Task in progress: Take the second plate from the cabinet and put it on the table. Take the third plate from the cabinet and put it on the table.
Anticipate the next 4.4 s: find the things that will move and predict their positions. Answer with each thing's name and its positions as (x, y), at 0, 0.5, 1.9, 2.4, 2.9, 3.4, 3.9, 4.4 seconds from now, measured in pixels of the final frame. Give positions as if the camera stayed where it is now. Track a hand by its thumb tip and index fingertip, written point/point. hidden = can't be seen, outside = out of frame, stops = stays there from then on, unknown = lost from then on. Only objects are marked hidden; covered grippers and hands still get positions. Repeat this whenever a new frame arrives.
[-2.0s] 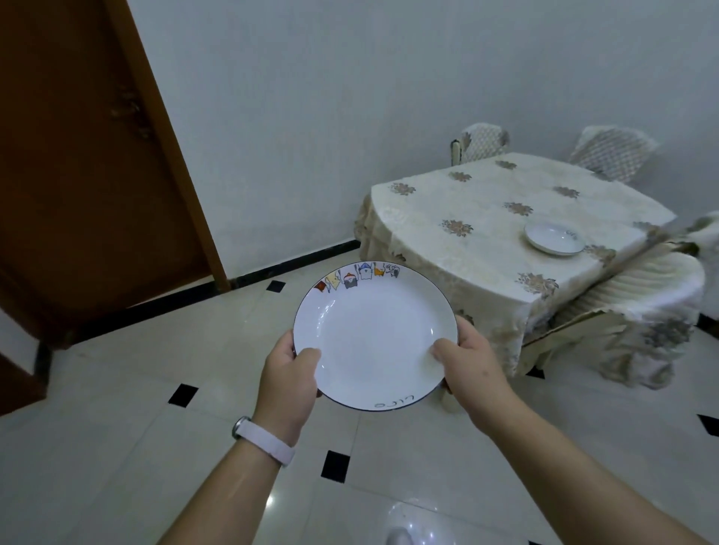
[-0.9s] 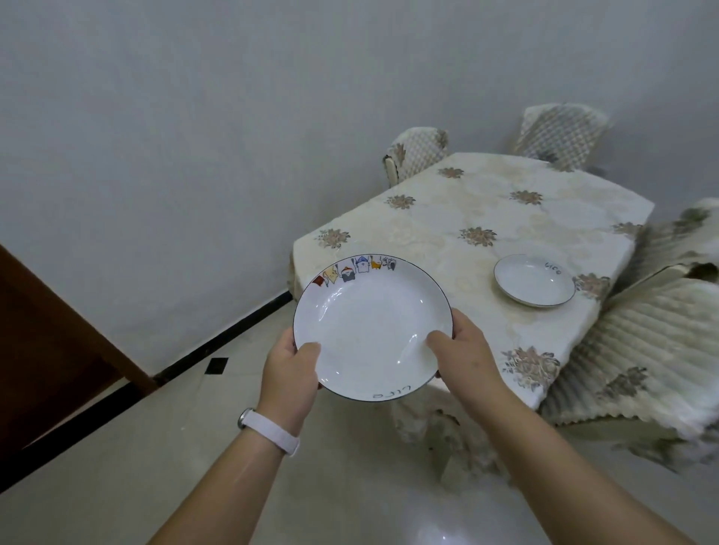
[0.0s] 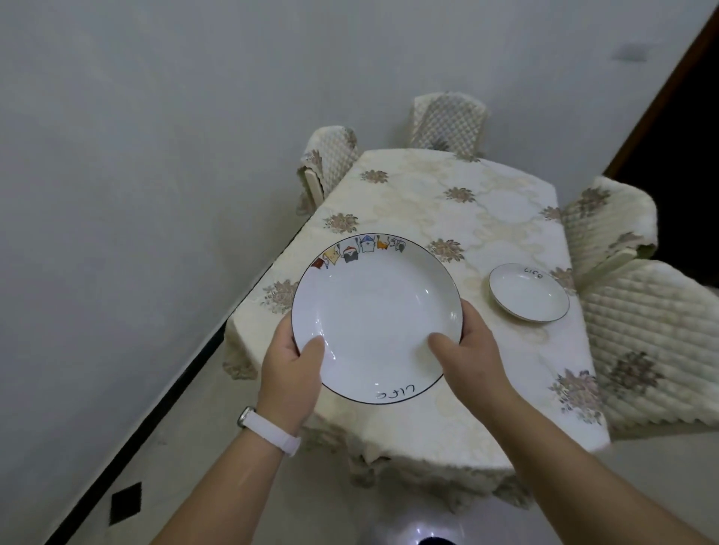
white plate with colorful cartoon cats: (376, 318) (405, 282) (440, 274) stops
left hand: (317, 340)/(323, 307) (358, 297)/(356, 257) (416, 271)/(413, 258) (412, 266)/(413, 257) (403, 270)/(404, 262) (417, 268)/(419, 264) (412, 303)/(424, 295) (491, 371)/(505, 360)
right hand: (436, 343)/(427, 303) (449, 297)/(454, 269) (467, 284)/(470, 278) (465, 281)/(469, 277) (472, 281)/(473, 279) (479, 285)/(483, 283) (477, 330)/(492, 332) (578, 438)/(593, 440)

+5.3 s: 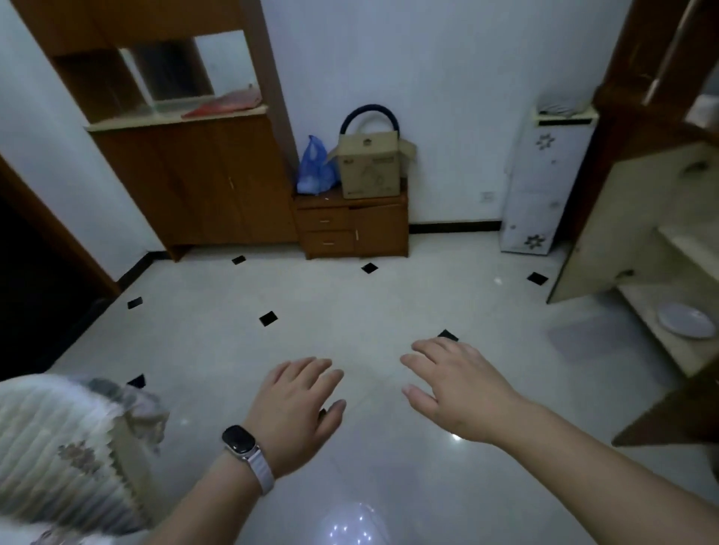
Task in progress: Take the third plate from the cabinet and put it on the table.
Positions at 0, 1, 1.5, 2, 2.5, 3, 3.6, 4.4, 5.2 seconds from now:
left hand: (340, 403)/(336, 381) (410, 237)/(416, 237) (489, 221)/(494, 221) (588, 192)/(590, 194) (639, 190)/(642, 191) (658, 178)/(664, 180) (695, 183)/(699, 190) (658, 284)/(663, 285) (659, 306)/(659, 304)
right hand: (408, 389)/(414, 373) (449, 235)/(460, 229) (534, 217)/(545, 222) (638, 189)/(645, 202) (687, 193)/(696, 205) (694, 176)/(706, 190) (717, 189)/outside (682, 298)/(690, 305) (688, 324)/(701, 331)

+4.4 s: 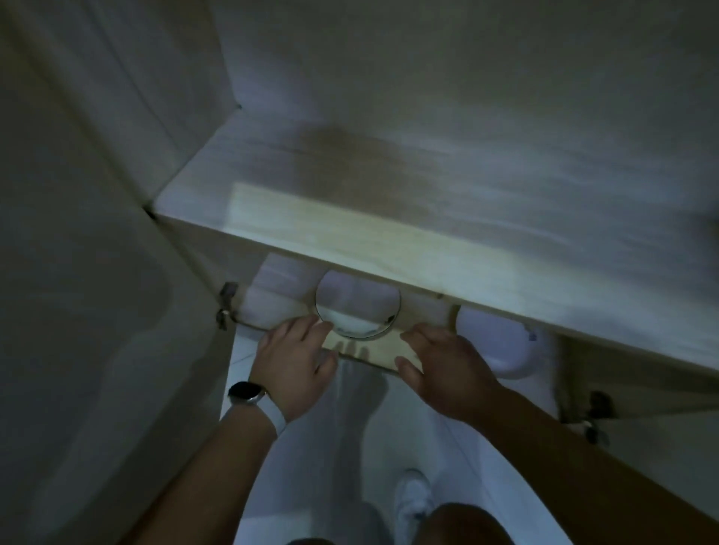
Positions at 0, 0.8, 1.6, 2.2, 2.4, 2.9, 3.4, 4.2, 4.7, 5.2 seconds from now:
white plate with yellow-gray cats: (357, 301) (358, 301) (357, 300) (355, 322) (348, 342) (314, 422) hidden hidden hidden hidden
left hand: (328, 356)/(327, 331) (327, 316)/(320, 307) (323, 305)/(322, 293) (318, 330)/(319, 307) (312, 356)/(305, 320) (248, 461)/(225, 389) unknown
right hand: (398, 358)/(402, 337) (381, 312)/(393, 301) (388, 307)/(392, 295) (389, 330)/(391, 304) (385, 352)/(386, 320) (385, 424)/(379, 367) unknown

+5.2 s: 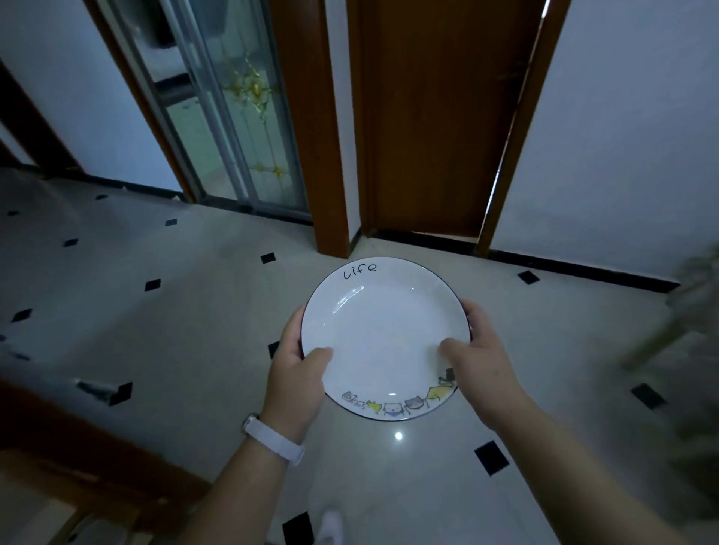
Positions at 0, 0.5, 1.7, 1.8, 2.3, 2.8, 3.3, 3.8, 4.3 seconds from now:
white plate with yellow-gray cats: (386, 338) (431, 260) (705, 243) outside outside outside outside outside outside
left hand: (329, 353)/(332, 304) (386, 255)/(400, 223) (654, 224)/(695, 192) (679, 217)/(718, 190) outside outside outside outside outside
right hand: (448, 347)/(440, 302) (475, 285)/(480, 249) outside outside outside outside outside outside outside

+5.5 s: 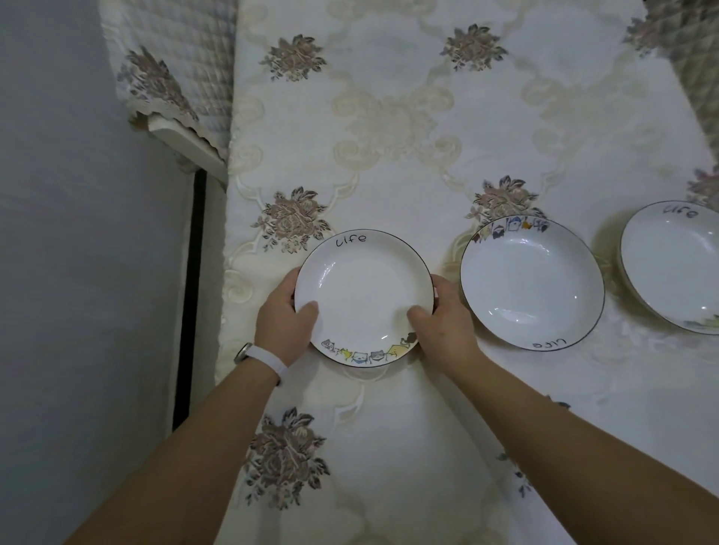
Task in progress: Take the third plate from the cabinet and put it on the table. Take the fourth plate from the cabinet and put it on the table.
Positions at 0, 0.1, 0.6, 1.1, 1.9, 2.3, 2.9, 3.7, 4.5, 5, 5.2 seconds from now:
left hand: (312, 308)/(318, 272) (314, 308)/(318, 273) (343, 355)/(335, 309) (424, 539)/(439, 456) outside unknown
right hand: (417, 309)/(418, 286) (419, 313)/(418, 291) (452, 351)/(460, 312) outside/(609, 530) unknown

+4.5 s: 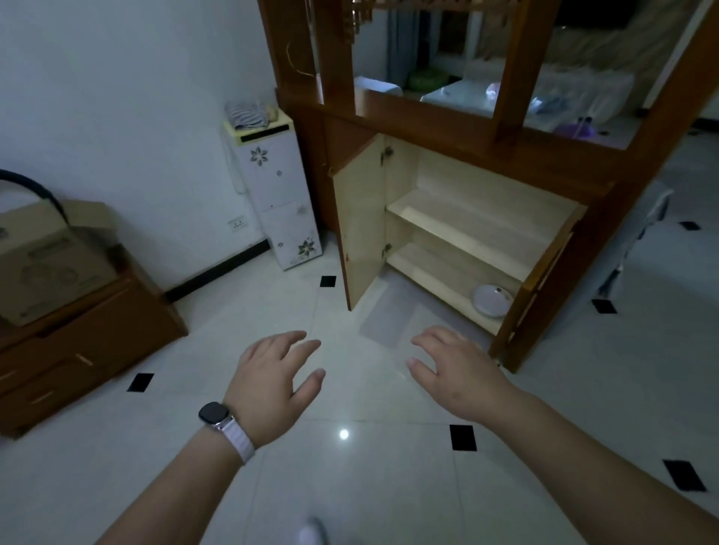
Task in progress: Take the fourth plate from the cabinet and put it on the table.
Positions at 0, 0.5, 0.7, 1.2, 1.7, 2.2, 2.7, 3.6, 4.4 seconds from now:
left hand: (318, 370)/(313, 349) (329, 248)/(333, 243) (332, 215)/(339, 212) (379, 201)/(385, 199) (436, 181)/(438, 183) (451, 219)/(456, 220) (447, 283)/(451, 282) (476, 295)/(472, 295) (472, 292)/(474, 291)
right hand: (409, 355)/(410, 335) (380, 252)/(391, 249) (375, 221)/(389, 222) (414, 204)/(429, 213) (469, 190)/(478, 196) (470, 214)/(477, 223) (466, 287)/(477, 286) (496, 314)/(501, 319) (494, 311)/(501, 309)

